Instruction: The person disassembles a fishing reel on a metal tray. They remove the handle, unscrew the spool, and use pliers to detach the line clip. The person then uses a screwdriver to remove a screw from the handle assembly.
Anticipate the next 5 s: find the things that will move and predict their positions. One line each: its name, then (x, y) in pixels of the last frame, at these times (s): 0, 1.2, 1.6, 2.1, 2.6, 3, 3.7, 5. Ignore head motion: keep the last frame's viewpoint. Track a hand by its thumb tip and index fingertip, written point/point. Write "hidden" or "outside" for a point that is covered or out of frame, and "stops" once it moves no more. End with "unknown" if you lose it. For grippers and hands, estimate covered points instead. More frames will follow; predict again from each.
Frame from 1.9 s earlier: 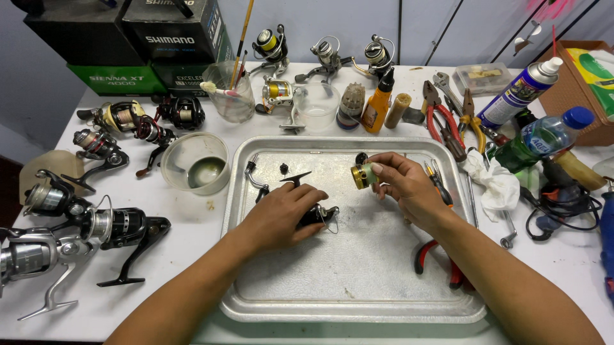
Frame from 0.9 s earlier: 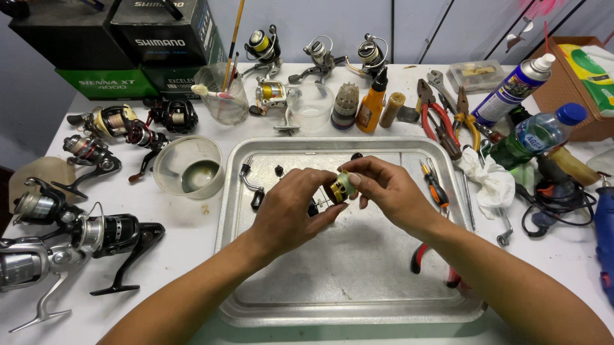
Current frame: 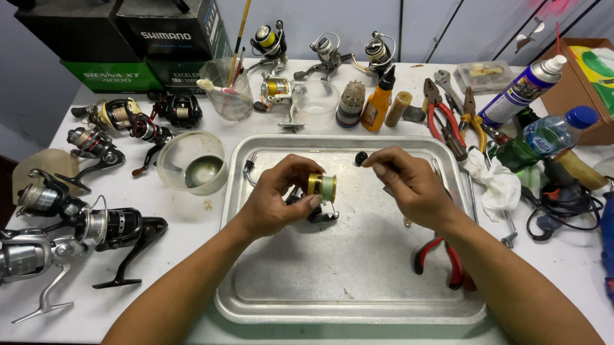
gold spool with green line: (322, 187) (290, 156) (319, 149) (323, 148) (294, 121) (334, 167) (354, 202) (359, 202)
left hand: (322, 201)/(321, 169) (277, 163)/(294, 140) (306, 150)/(323, 134) (312, 152)/(328, 133) (287, 127)/(295, 106) (332, 185)/(338, 151) (343, 218)/(354, 180) (351, 214)/(360, 185)
right hand: (377, 171)/(366, 167) (394, 185)/(394, 117) (415, 170)/(402, 99) (348, 176)/(336, 176) (336, 237)/(329, 231) (424, 173)/(391, 158) (377, 153)/(361, 155) (378, 165)/(369, 168)

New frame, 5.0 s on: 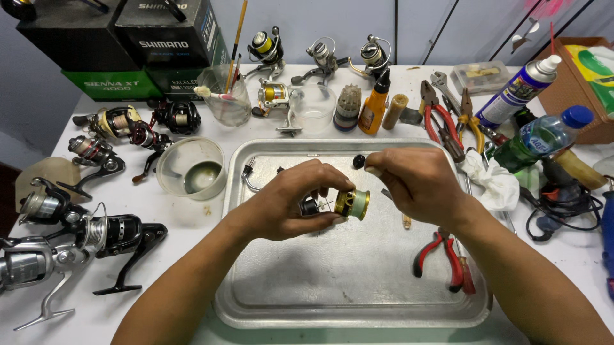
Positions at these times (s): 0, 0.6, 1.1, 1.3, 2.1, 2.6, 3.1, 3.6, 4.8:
gold spool with green line: (352, 204) (342, 173) (336, 183) (335, 182) (339, 185) (338, 187) (339, 184) (327, 175) (319, 175)
left hand: (344, 217)/(352, 188) (343, 188)/(343, 162) (342, 195)/(352, 163) (344, 195)/(353, 165) (345, 196)/(359, 169) (346, 196)/(357, 177) (345, 191)/(353, 177) (330, 179)/(342, 164) (321, 182)/(332, 155)
right hand: (371, 167)/(363, 170) (356, 191)/(354, 186) (356, 192)/(348, 193) (361, 188)/(354, 189) (357, 190)/(356, 189) (356, 190)/(351, 190) (356, 185)/(350, 185) (408, 140)/(405, 135) (413, 257)/(463, 251)

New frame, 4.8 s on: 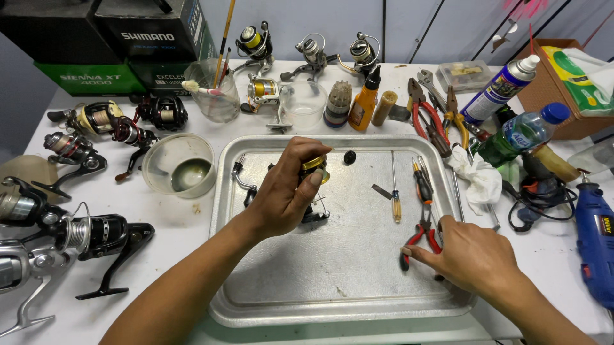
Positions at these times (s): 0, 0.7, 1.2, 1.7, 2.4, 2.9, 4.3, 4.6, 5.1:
gold spool with green line: (315, 170) (315, 170) (317, 178) (324, 187) (324, 186) (323, 187) (320, 184) (319, 176) (314, 174)
red-handled needle-nose pliers: (423, 236) (411, 230) (408, 237) (390, 213) (376, 190) (374, 193) (364, 191) (365, 191) (355, 189)
left hand: (317, 176)/(327, 150) (317, 176)/(328, 151) (314, 183)/(335, 165) (324, 192)/(343, 177) (325, 192)/(341, 172) (326, 195)/(340, 173) (322, 190)/(338, 175) (322, 187)/(334, 166) (319, 183)/(326, 168)
right hand: (404, 250)/(451, 243) (395, 254)/(432, 238) (414, 270)/(418, 226) (415, 245)/(372, 217) (373, 205)/(376, 183) (387, 208)/(377, 192) (375, 204)/(376, 198) (377, 204)/(376, 199) (370, 204)/(366, 197)

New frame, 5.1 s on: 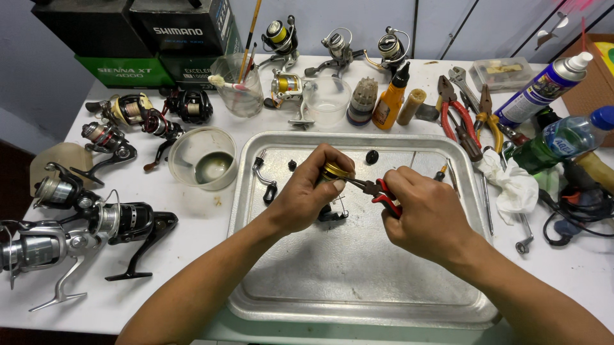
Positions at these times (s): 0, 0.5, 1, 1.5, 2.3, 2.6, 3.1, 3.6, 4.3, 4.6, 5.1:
gold spool with green line: (336, 173) (322, 169) (299, 157) (311, 151) (310, 150) (329, 156) (345, 171) (354, 174) (364, 203) (342, 181) (290, 145)
black spinning reel body: (329, 214) (329, 214) (329, 214) (329, 214) (329, 214) (329, 214) (329, 214) (329, 214) (329, 214) (329, 214) (326, 193)
red-handled needle-nose pliers: (378, 192) (366, 191) (335, 181) (347, 175) (392, 197) (426, 220) (452, 205) stops
left hand: (340, 183)/(349, 168) (327, 177)/(336, 168) (304, 162)/(305, 153) (307, 139)/(311, 136) (299, 138)/(316, 130) (327, 158)/(335, 134) (352, 177)/(352, 158) (356, 189)/(348, 158) (359, 225)/(368, 185) (340, 203)/(343, 164) (300, 166)/(286, 138)
right hand: (392, 207)/(389, 199) (378, 211)/(377, 199) (352, 203)/(350, 194) (360, 196)/(358, 190) (404, 222)/(402, 207) (439, 242)/(439, 221) (452, 214)/(464, 195) (376, 218)/(381, 159) (366, 219)/(364, 178) (421, 142)/(425, 127) (347, 193)/(349, 187)

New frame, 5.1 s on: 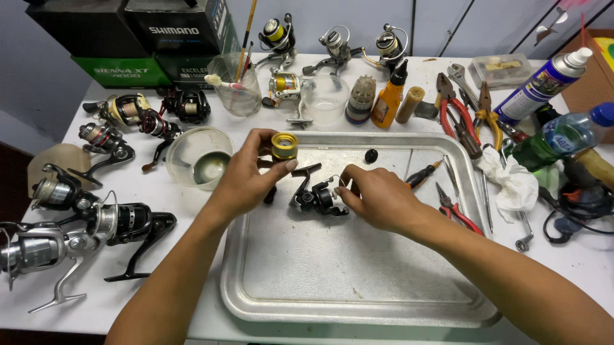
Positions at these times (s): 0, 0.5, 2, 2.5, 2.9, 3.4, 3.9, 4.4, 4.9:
gold spool with green line: (284, 147) (266, 157) (261, 207) (272, 195) (275, 205) (287, 199) stops
black spinning reel body: (316, 196) (321, 257) (329, 263) stops
reel crank handle with black knob: (270, 195) (270, 195) (290, 168) (297, 157) (299, 145) (343, 139) (345, 149) (340, 185) (337, 190)
left hand: (295, 167)/(280, 138) (278, 176)/(271, 147) (275, 224)/(278, 195) (292, 207)/(289, 182) (290, 218)/(293, 190) (307, 204)/(287, 165) (308, 194)/(291, 156) (341, 182)/(344, 168) (336, 189)/(342, 174)
right hand: (342, 193)/(345, 187) (348, 229)/(343, 230) (303, 177)/(298, 167) (295, 156)/(293, 138) (303, 145)/(299, 126) (345, 139)/(346, 122) (352, 155)/(352, 135) (333, 182)/(339, 173) (329, 191)/(336, 179)

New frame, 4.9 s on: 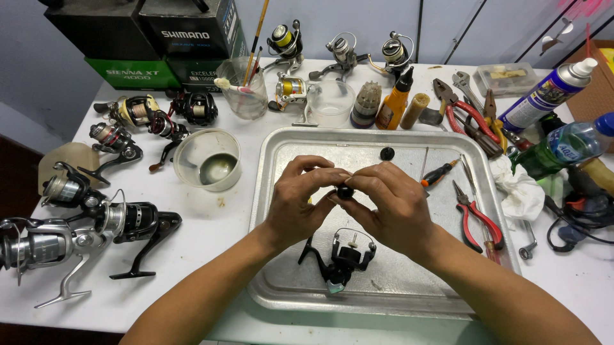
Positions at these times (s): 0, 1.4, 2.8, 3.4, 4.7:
reel crank handle with black knob: (343, 193) (325, 178) stops
thin screwdriver with clear yellow handle: (424, 163) (424, 163) (418, 182) (414, 182) (393, 196)
left hand: (342, 192)/(349, 177) (328, 173)/(325, 162) (331, 179)/(330, 169) (327, 177)/(333, 168) (325, 180)/(331, 169)
right hand: (335, 193)/(343, 182) (453, 170)/(454, 161) (412, 195)/(430, 211) (436, 189)/(425, 179) (414, 197)/(405, 187)

